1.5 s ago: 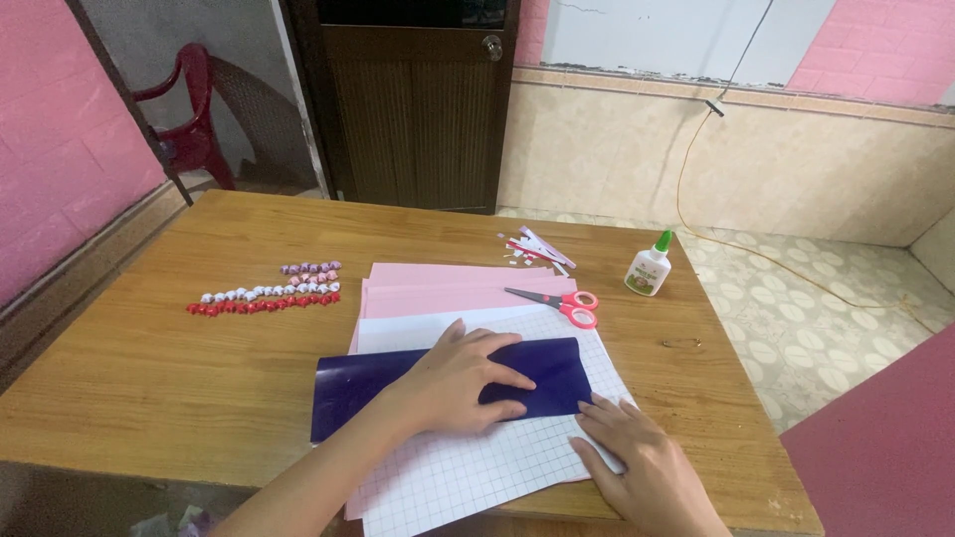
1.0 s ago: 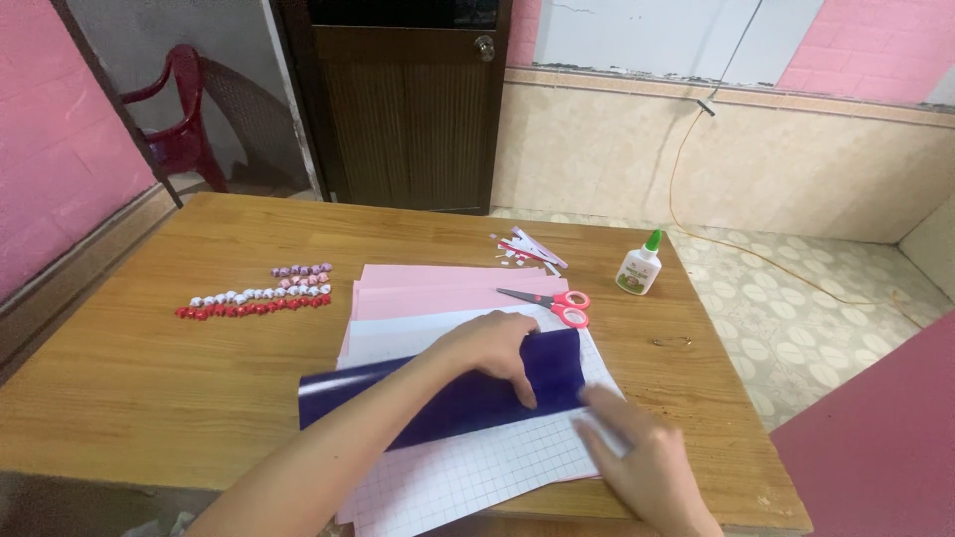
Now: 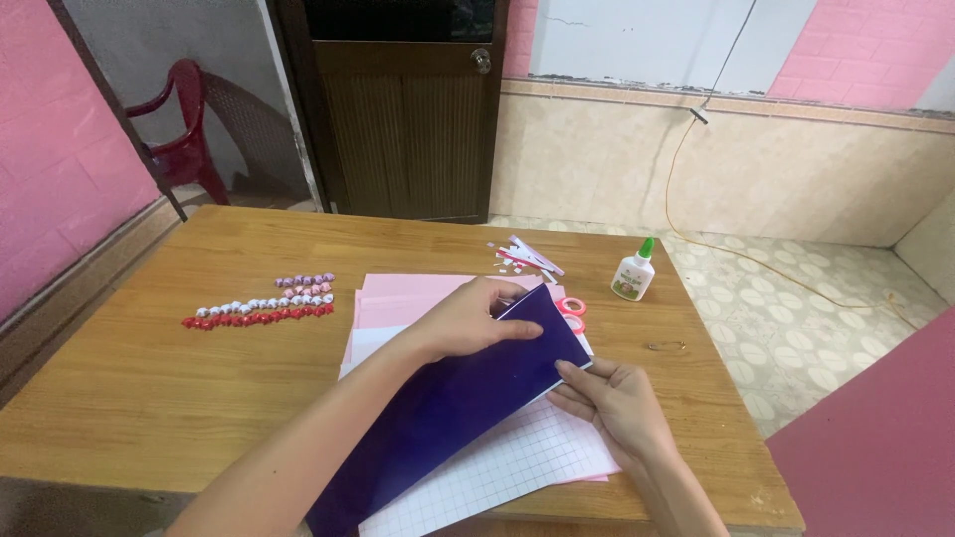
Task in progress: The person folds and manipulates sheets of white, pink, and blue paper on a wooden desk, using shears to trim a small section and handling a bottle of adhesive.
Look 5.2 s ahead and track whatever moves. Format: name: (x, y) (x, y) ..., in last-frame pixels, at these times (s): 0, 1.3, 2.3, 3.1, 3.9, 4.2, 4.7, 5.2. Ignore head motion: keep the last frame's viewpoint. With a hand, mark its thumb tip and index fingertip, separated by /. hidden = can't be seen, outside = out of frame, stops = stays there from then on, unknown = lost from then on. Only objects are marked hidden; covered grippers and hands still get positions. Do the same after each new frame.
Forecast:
left hand: (542, 330)/(545, 324) (543, 352)/(549, 324) (525, 370)/(535, 345) (512, 390)/(512, 367) (503, 398)/(495, 359) (501, 402)/(510, 338) (527, 394)/(534, 358) (535, 416)/(535, 355)
right hand: (560, 367)/(554, 372) (578, 368)/(576, 351) (576, 371)/(565, 371) (568, 391)/(571, 387) (569, 407)/(557, 394) stops

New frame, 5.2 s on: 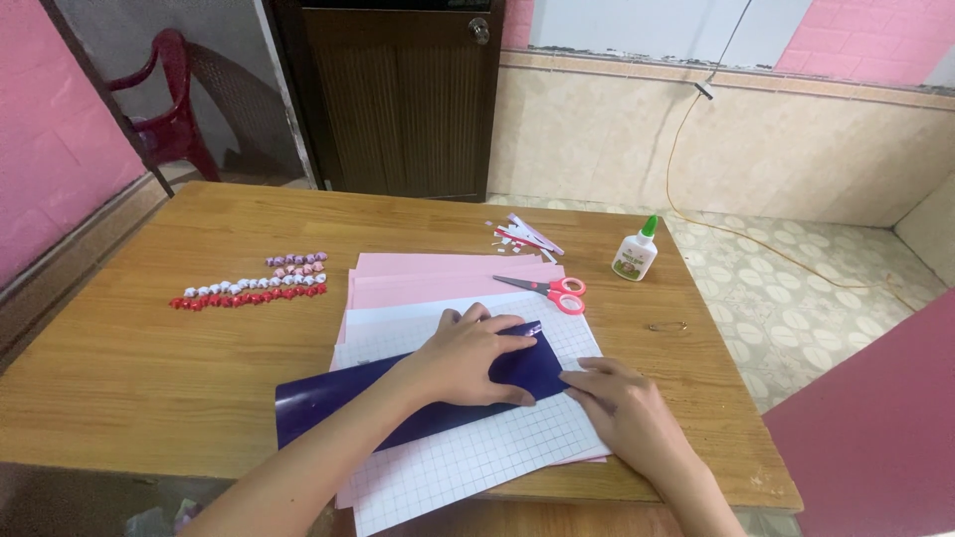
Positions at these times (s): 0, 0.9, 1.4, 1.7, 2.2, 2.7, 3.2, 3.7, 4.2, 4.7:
left hand: (535, 406)/(535, 341) (530, 399)/(537, 351) (529, 395)/(531, 341) (529, 394)/(531, 339) (524, 379)/(532, 339) (522, 375)/(532, 341) (461, 393)/(468, 374) (437, 442)/(458, 380) (433, 433)/(467, 406) (441, 426)/(466, 395)
right hand: (574, 394)/(561, 380) (569, 395)/(560, 380) (570, 395)/(559, 380) (568, 395)/(557, 382) (568, 395)/(554, 381) (512, 454)/(508, 412) (500, 437)/(492, 415) (494, 428)/(489, 410) (476, 455)/(471, 426) (459, 494)/(454, 428)

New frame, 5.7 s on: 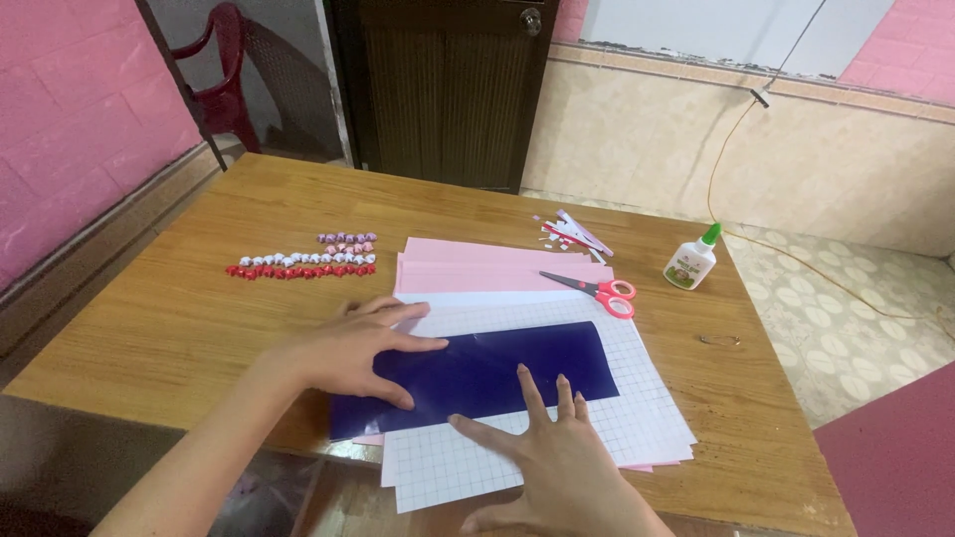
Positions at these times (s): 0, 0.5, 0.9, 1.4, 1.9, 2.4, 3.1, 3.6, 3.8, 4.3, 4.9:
glossy dark blue sheet with grid backing: (470, 377) (469, 379) (467, 381) (464, 380) (477, 379) (481, 378) (478, 382) (479, 379) (477, 381) (480, 395) (480, 395)
plain white paper sheet: (477, 298) (477, 298) (477, 298) (477, 298) (477, 298) (477, 298) (477, 298) (477, 298) (477, 298) (477, 298) (504, 304)
left hand: (414, 407)/(447, 347) (467, 391)/(477, 341) (467, 379)/(467, 338) (450, 375)/(405, 337) (457, 376)/(420, 334) (452, 373)/(418, 332) (506, 369)/(463, 323) (439, 370)/(419, 326) (441, 370)/(419, 325) (448, 355)/(434, 332) (488, 314)/(482, 300)
right hand: (460, 535)/(452, 416) outside/(454, 420) (465, 533)/(457, 419) (461, 516)/(454, 413) (422, 402)/(448, 340) (516, 358)/(544, 309) (518, 360)/(519, 316) (445, 375)/(441, 339) (465, 369)/(482, 321) (548, 359)/(572, 312) (513, 345)/(520, 306)

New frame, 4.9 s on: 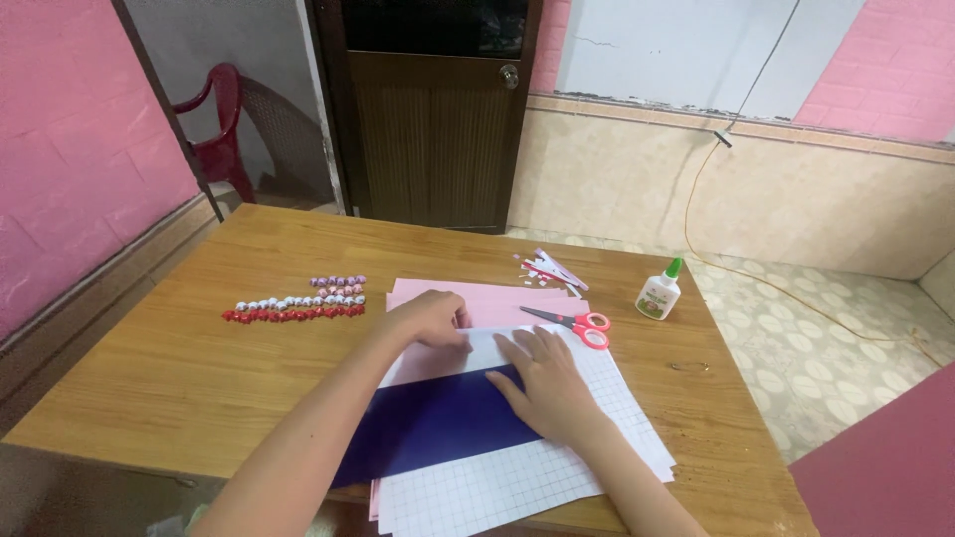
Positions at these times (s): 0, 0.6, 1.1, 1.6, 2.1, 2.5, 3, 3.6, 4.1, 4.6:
red-handled scissors: (575, 322) (575, 322) (575, 322) (575, 322) (570, 322) (593, 327) (606, 333) stops
plain white paper sheet: (475, 337) (468, 331) (473, 331) (474, 331) (477, 336) (479, 332) (479, 335) (474, 341) (473, 339) (467, 314)
left hand: (469, 349)/(463, 337) (457, 325)/(468, 321) (451, 330)/(464, 328) (451, 334)/(459, 334) (469, 329)/(462, 331) (466, 337)/(464, 333) (466, 343)/(467, 326) (463, 334)/(456, 334) (468, 332)/(468, 333) (459, 286)/(457, 292)
right hand: (492, 378)/(498, 341) (483, 359)/(492, 326) (481, 358)/(492, 331) (483, 360)/(489, 337) (531, 336)/(539, 306) (591, 341)/(592, 329) (526, 335)/(513, 310) (498, 336)/(500, 336) (501, 336)/(503, 337) (500, 325)/(495, 323)

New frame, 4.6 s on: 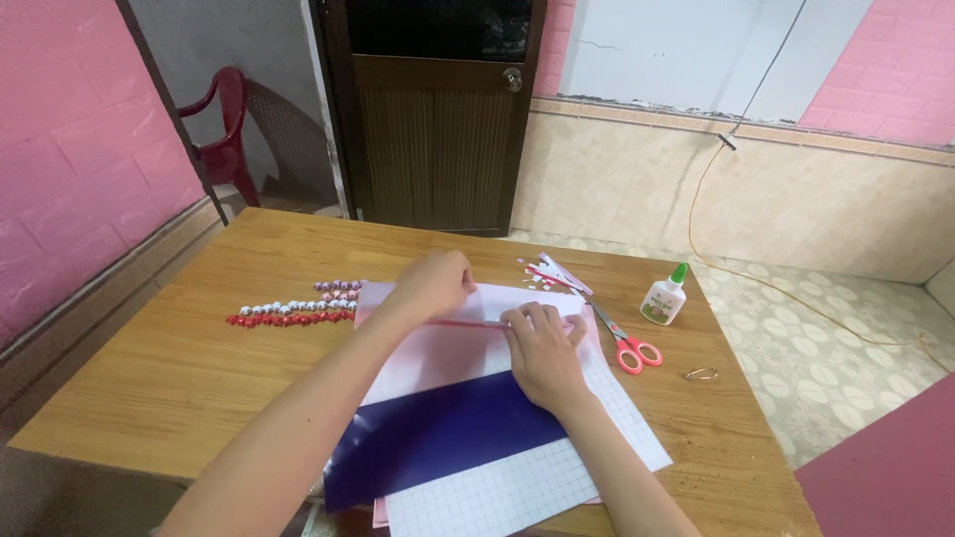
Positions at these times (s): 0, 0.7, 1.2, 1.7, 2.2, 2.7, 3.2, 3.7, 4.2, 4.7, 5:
plain white paper sheet: (477, 318) (468, 331) (438, 243) (429, 187) (424, 198) (423, 197) (425, 203) (429, 203) (411, 187) (438, 281) (447, 326)
white grid-printed sheet: (503, 453) (509, 466) (512, 461) (512, 461) (515, 471) (520, 478) (521, 483) (521, 483) (525, 472) (599, 483) (599, 483)
plain white paper sheet: hidden hidden (453, 349) (451, 332) (454, 344) (451, 345) (446, 349) (447, 351) (445, 343) (421, 282) (421, 282)
left hand: (469, 289)/(467, 295) (454, 307)/(468, 305) (418, 172)/(426, 188) (419, 104)/(431, 111) (400, 116)/(417, 129) (392, 120)/(410, 143) (409, 118)/(408, 150) (410, 118)/(405, 138) (387, 103)/(404, 122) (405, 187)/(413, 185) (411, 243)/(412, 242)
right hand: (510, 329)/(505, 327) (504, 341)/(505, 320) (510, 332)/(501, 298) (501, 321)/(493, 290) (503, 314)/(498, 305) (524, 323)/(507, 304) (509, 307)/(507, 308) (507, 307)/(505, 316) (521, 292)/(529, 319) (581, 289)/(568, 296) (570, 348)/(574, 337)

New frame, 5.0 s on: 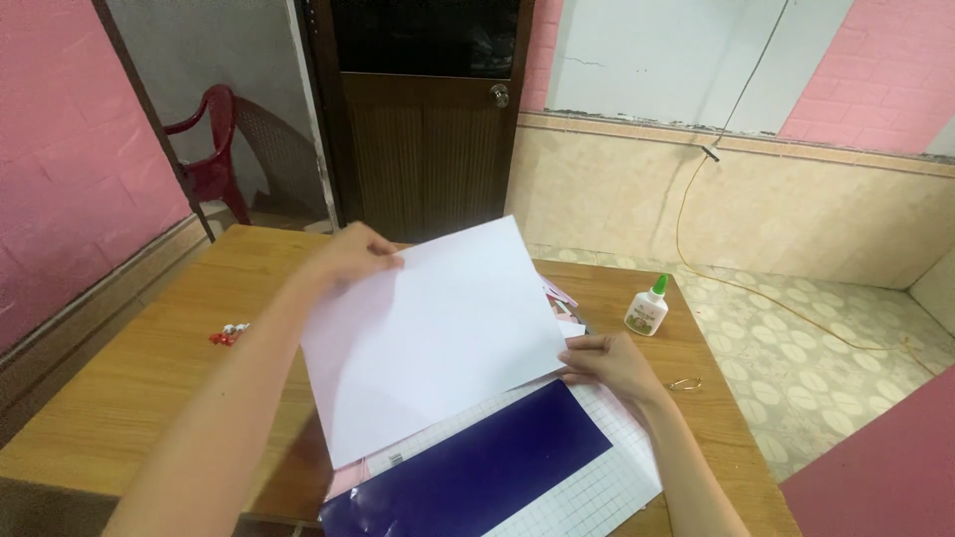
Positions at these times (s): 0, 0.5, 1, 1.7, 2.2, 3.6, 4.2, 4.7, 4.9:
glossy dark blue sheet with grid backing: (470, 470) (470, 470) (498, 467) (511, 395) (520, 398) (528, 364) (528, 373) (534, 365) (545, 352)
plain white paper sheet: (433, 336) (438, 360) (426, 372) stops
left hand: (401, 256)/(402, 254) (498, 391)/(491, 372) (524, 411)/(507, 421) (573, 383)/(540, 284) (560, 376)/(535, 279) (487, 290)/(495, 292) (550, 328)/(560, 333) (508, 301)/(517, 300) (559, 357)/(528, 297)
right hand: (558, 355)/(563, 345) (566, 367)/(564, 341) (583, 329)/(572, 336) (565, 293)/(519, 292) (535, 309)/(556, 276) (596, 301)/(585, 301) (551, 300)/(542, 309) (550, 306)/(556, 308) (561, 299)/(572, 306)

